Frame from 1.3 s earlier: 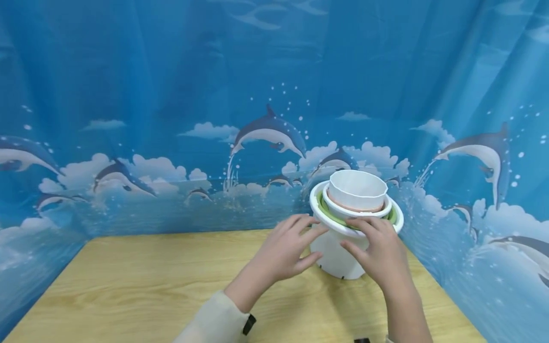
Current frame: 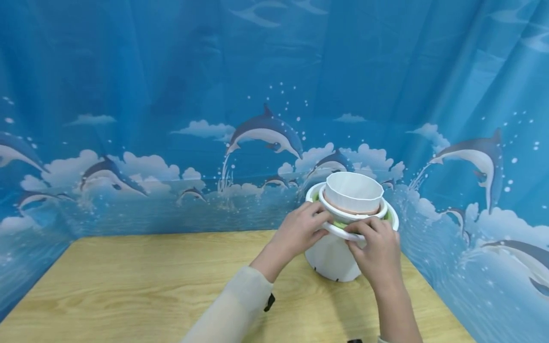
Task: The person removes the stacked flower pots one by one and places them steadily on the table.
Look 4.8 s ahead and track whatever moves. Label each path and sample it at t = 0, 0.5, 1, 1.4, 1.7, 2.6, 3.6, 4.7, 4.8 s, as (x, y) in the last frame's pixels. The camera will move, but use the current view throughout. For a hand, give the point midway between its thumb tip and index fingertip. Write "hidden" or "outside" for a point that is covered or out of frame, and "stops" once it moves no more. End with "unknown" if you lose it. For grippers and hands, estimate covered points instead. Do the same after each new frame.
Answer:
small white faceted flower pot: (353, 192) (353, 193) (346, 194) (338, 195) (328, 197) (286, 204) (255, 223) (250, 228) (252, 228)
peach faceted flower pot: (351, 212) (350, 212) (343, 214) (335, 215) (326, 218) (282, 229) (248, 252) (225, 263) (225, 263)
nested stack of white and green flower pots: (347, 234) (346, 235) (340, 237) (333, 238) (324, 240) (283, 252) (255, 277) (253, 284) (253, 284)
left hand: (332, 228) (331, 228) (327, 231) (319, 233) (311, 236) (269, 254) (239, 290) (237, 298) (237, 298)
right hand: (347, 236) (345, 235) (340, 237) (335, 239) (326, 242) (287, 259) (253, 291) (259, 243) (257, 247)

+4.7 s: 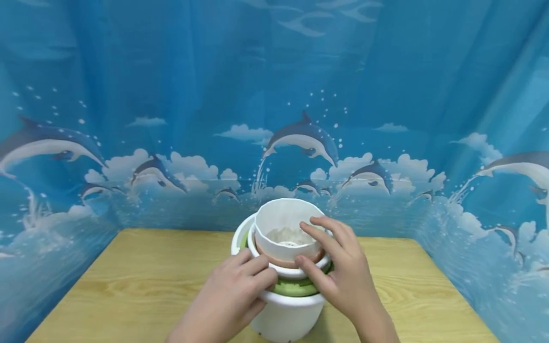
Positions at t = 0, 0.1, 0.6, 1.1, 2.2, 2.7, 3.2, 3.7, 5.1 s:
small white faceted flower pot: (289, 230) (290, 230) (295, 230) (296, 227) (299, 225) (304, 222) (304, 221) (326, 210) (377, 205)
right hand: (298, 245) (295, 249) (299, 253) (299, 254) (307, 250) (315, 250) (315, 253) (340, 248) (380, 225)

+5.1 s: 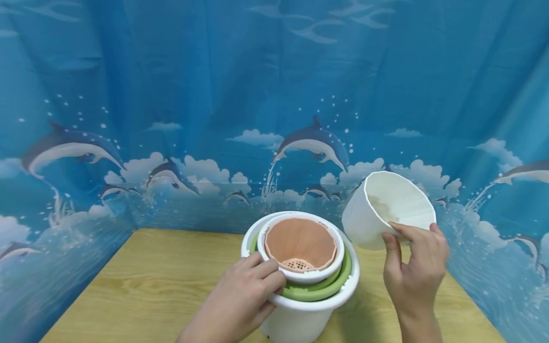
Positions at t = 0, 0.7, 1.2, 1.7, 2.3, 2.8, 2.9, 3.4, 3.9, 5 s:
small white faceted flower pot: (388, 211) (376, 233) (377, 251) (377, 250) (379, 249) (399, 249) (404, 250) (413, 247) stops
right hand: (391, 231) (375, 235) (375, 245) (370, 251) (369, 251) (391, 252) (395, 252) (407, 248) (412, 243) (403, 236)

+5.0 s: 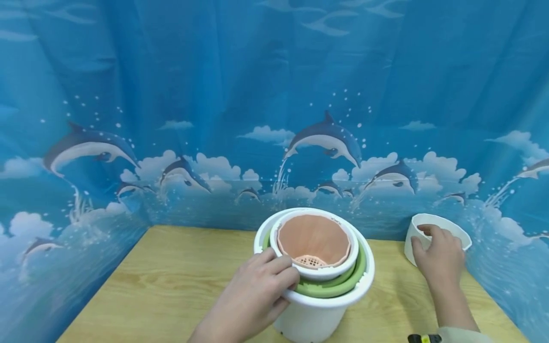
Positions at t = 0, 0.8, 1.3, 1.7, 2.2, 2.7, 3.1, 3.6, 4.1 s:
right hand: (419, 234) (355, 247) (329, 273) (325, 274) (317, 278) (315, 274) (311, 270) (310, 268) (313, 263)

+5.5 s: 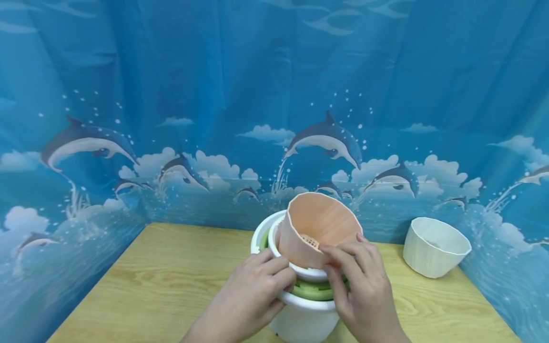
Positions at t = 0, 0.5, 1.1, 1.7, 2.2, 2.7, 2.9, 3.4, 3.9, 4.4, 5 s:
peach faceted flower pot: (319, 231) (320, 229) (326, 227) (324, 226) (327, 225) (333, 223) (337, 221) (348, 216) (355, 213) (359, 211) (367, 208)
right hand: (324, 257) (327, 258) (333, 257) (331, 256) (335, 257) (341, 256) (344, 256) (355, 255) (364, 255) (366, 253) (376, 250)

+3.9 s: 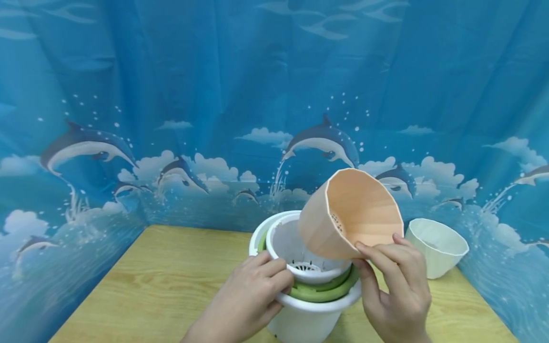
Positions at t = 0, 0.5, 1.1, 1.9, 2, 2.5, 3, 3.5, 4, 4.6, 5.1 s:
peach faceted flower pot: (351, 214) (355, 213) (362, 210) (365, 207) (365, 207) (370, 206) (375, 204) (382, 204) (386, 203) (385, 204) (389, 207)
right hand: (360, 256) (362, 255) (371, 251) (372, 249) (371, 248) (376, 246) (377, 243) (384, 240) (385, 235) (383, 233) (386, 230)

